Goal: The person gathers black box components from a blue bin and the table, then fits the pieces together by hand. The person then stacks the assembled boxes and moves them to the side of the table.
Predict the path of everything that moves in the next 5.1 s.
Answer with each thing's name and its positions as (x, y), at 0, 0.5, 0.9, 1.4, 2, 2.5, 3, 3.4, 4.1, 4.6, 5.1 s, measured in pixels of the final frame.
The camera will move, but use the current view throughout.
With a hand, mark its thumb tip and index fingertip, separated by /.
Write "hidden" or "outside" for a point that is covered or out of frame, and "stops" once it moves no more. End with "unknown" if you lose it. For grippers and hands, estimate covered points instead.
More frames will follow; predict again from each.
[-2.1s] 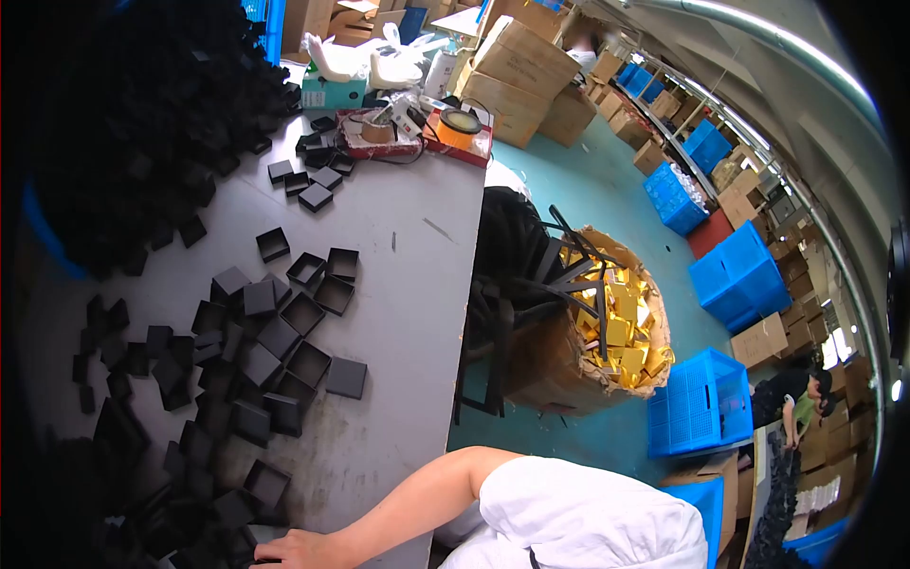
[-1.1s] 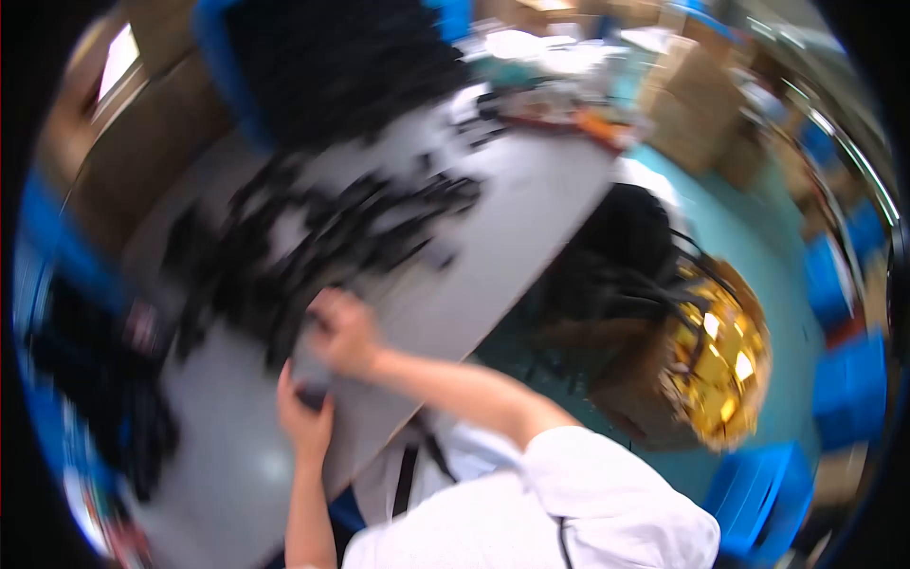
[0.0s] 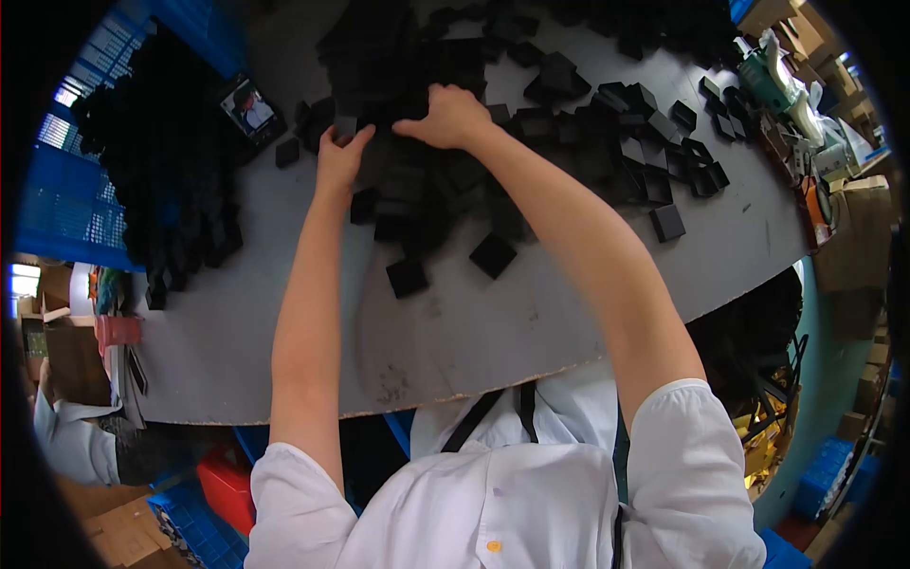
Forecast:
bunch of black foam inserts: (381, 131) (396, 133) (417, 165) (406, 166) (389, 163) (396, 148) (389, 141) hidden hidden hidden hidden
left hand: (376, 124)/(338, 123) (401, 119)/(388, 111) (413, 140)/(367, 131) (413, 166)/(383, 149) (379, 156)/(374, 153) (375, 143)/(369, 141) (401, 130)/(374, 114) (374, 140)/(338, 128) (412, 183)/(395, 166) (338, 32)/(301, 61) (349, 87)/(341, 87)
right hand: (405, 132)/(441, 95) (426, 158)/(427, 120) (439, 176)/(419, 122) (441, 201)/(419, 155) (406, 166)/(412, 115) (408, 172)/(427, 130) (395, 180)/(389, 99) (397, 130)/(420, 105) (420, 113)/(439, 103) (364, 20)/(348, 6) (356, 14)/(357, 1)

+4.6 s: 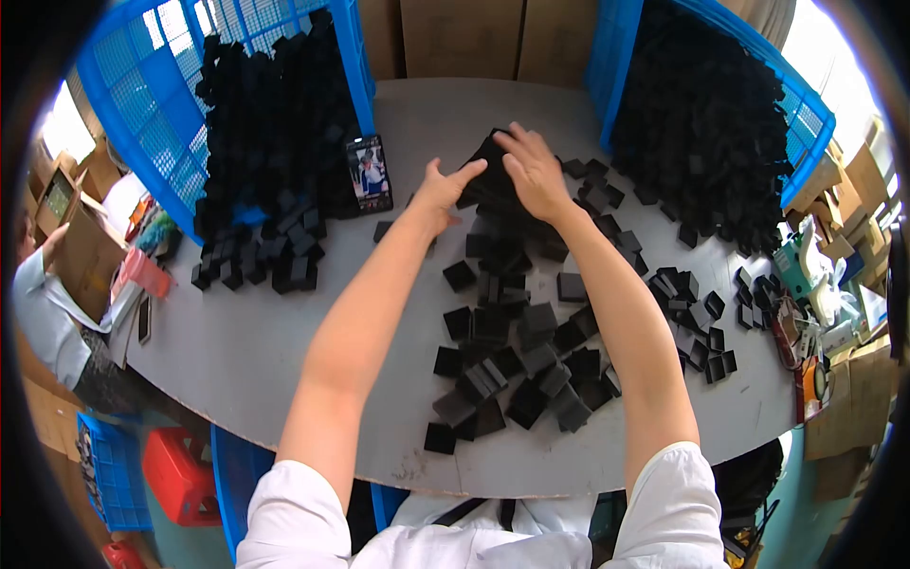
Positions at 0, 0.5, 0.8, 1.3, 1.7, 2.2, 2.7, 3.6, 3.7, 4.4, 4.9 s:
stack of black foam sheets: (492, 159) (499, 159) (472, 189) (472, 223) (456, 216) (496, 261) (528, 290) (569, 320) (573, 303) (540, 260) hidden
left hand: (490, 163)/(440, 161) (477, 214)/(467, 206) (483, 224)/(473, 218) (450, 264)/(425, 259) (443, 258)/(427, 250) (488, 238)/(465, 203) (521, 288)/(515, 274) (552, 367)/(550, 289) (545, 333)/(525, 254) (544, 284)/(526, 244) (432, 282)/(447, 251)
right hand: (512, 162)/(502, 140) (512, 158)/(512, 141) (502, 236)/(509, 223) (524, 238)/(539, 182) (471, 239)/(477, 185) (514, 249)/(530, 208) (553, 284)/(555, 270) (560, 328)/(558, 298) (577, 289)/(569, 281) (572, 241)/(563, 242) (553, 252)/(584, 235)

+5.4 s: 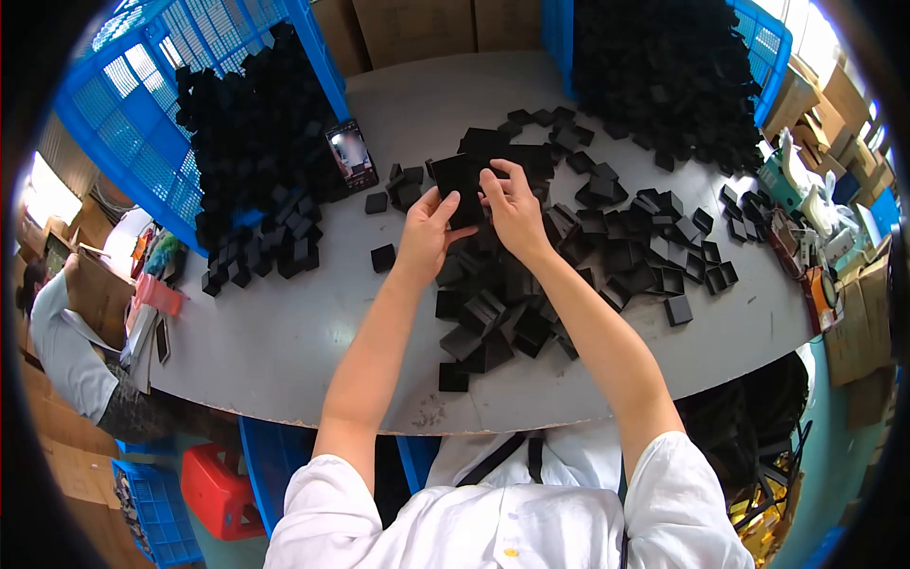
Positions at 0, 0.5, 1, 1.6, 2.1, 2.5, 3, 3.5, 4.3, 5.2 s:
black foam sheet: (462, 189) (437, 185) hidden hidden hidden hidden hidden hidden hidden hidden
square black foam sheet: hidden hidden hidden hidden (490, 150) (484, 150) (485, 142) (513, 141) (685, 398) (669, 432)
left hand: (455, 191)/(465, 185) (436, 181)/(452, 177) (487, 218)/(486, 208) (434, 175)/(425, 168) (480, 175)/(500, 126) (479, 186)/(490, 129) (486, 155)/(464, 127) (491, 128)/(501, 131) (687, 360)/(691, 375) (678, 400)/(672, 413)
right hand: (491, 173)/(497, 164) (507, 171)/(485, 190) (504, 177)/(513, 180) (507, 171)/(513, 161) (502, 185)/(514, 134) (520, 185)/(520, 138) (503, 135)/(517, 116) (564, 124)/(541, 127) (732, 382)/(707, 384) (696, 424)/(685, 423)

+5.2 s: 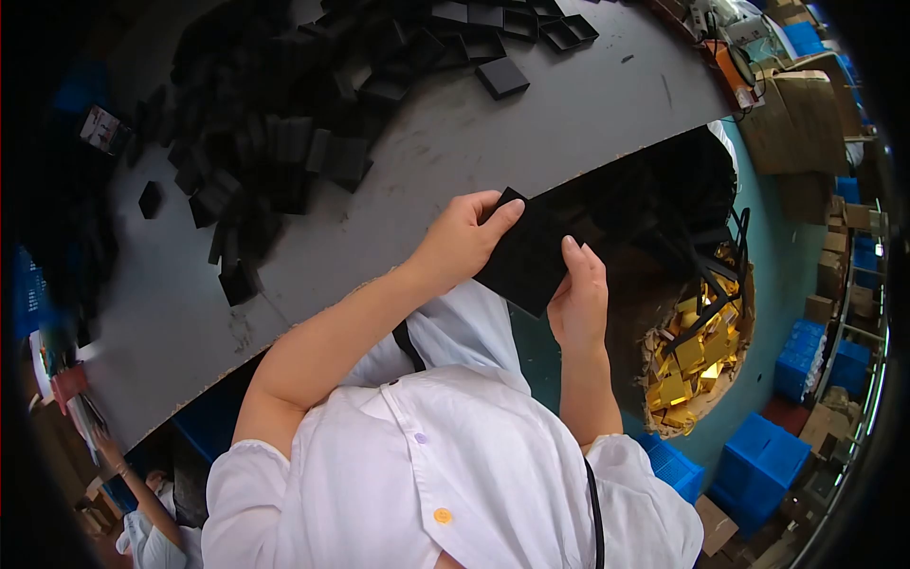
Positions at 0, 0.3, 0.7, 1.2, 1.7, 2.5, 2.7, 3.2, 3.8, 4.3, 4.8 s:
square black foam sheet: (526, 252) (477, 200) (497, 210) hidden hidden hidden hidden hidden hidden hidden hidden
black foam sheet: hidden hidden (196, 40) (196, 40) (200, 40) (116, 138) (101, 170) (358, 58) hidden hidden hidden
left hand: (523, 202)/(524, 222) (490, 159)/(499, 181) (506, 234)/(501, 174) (176, 70)/(171, 64) (185, 59)/(178, 54) (86, 153)/(89, 143) (76, 185)/(77, 183) (160, 216)/(168, 186) (154, 176)/(157, 161) (184, 53)/(169, 45) (216, 46)/(195, 46)
right hand: (568, 233)/(549, 234) (622, 225)/(612, 217) (577, 170)/(565, 145) (251, 12)/outside (212, 35)/(203, 8) (154, 45)/(165, 40) (113, 94)/(124, 104) (407, 81)/(408, 56) (708, 129)/(709, 124) (199, 28)/outside (200, 49)/(239, 13)

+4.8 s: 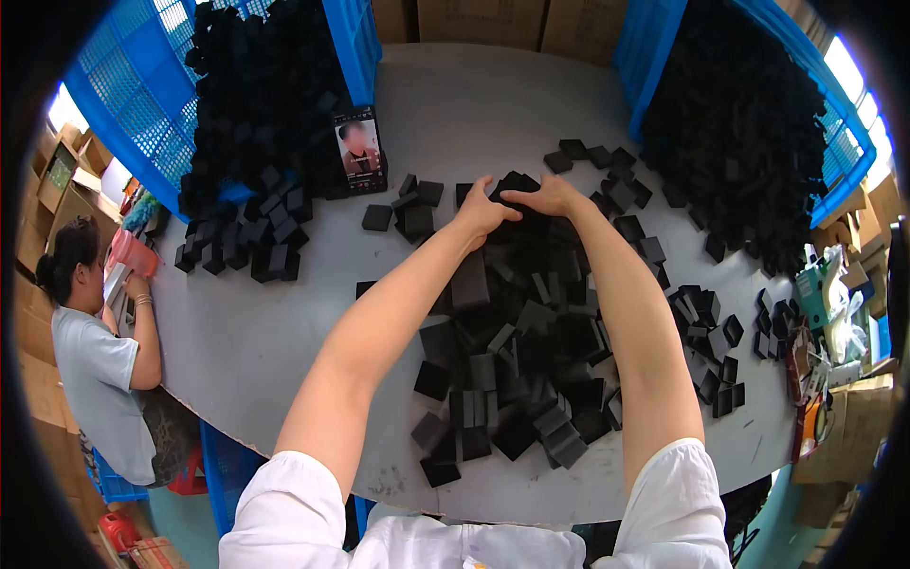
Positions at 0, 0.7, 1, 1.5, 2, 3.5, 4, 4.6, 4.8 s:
stack of black foam pads: (513, 196) (522, 192) (517, 187) (521, 199) (493, 200) (529, 233) (522, 242) (531, 237) (537, 230)
left hand: (522, 218)/(496, 179) (499, 184)/(473, 176) (513, 165)/(496, 160) (495, 168)/(494, 175) (467, 155)/(469, 160) (542, 210)/(517, 203) (532, 259)/(505, 203) (526, 281)/(503, 204) (522, 266)/(502, 211)
right hand: (507, 200)/(545, 185) (517, 195)/(549, 173) (516, 177)/(532, 156) (538, 151)/(546, 163) (508, 164)/(526, 149) (547, 205)/(556, 212) (541, 206)/(535, 202) (542, 202)/(533, 208) (554, 193)/(544, 202)

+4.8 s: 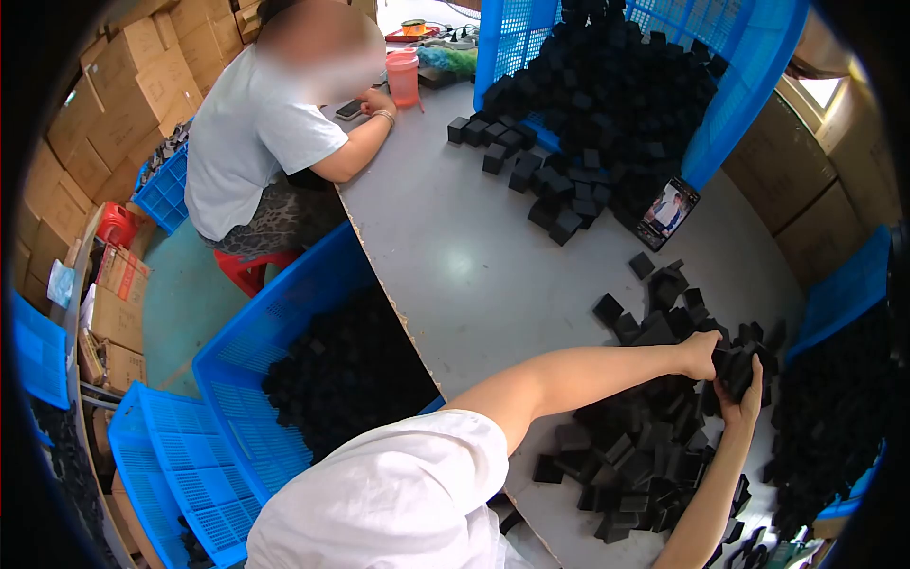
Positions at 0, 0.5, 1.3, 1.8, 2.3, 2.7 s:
stack of black foam pads: (737, 367) (735, 367) (730, 349) hidden hidden hidden
left hand: (711, 379)/(722, 338) (751, 359)/(745, 308) (737, 360)/(744, 342) (724, 307)/(722, 309) (723, 338)/(725, 327) (718, 332)/(720, 319)
right hand: (759, 355)/(744, 354) (733, 368)/(736, 355) (714, 373)/(730, 358) (751, 343)/(748, 345) (738, 360)/(755, 366) (717, 390)/(733, 398)

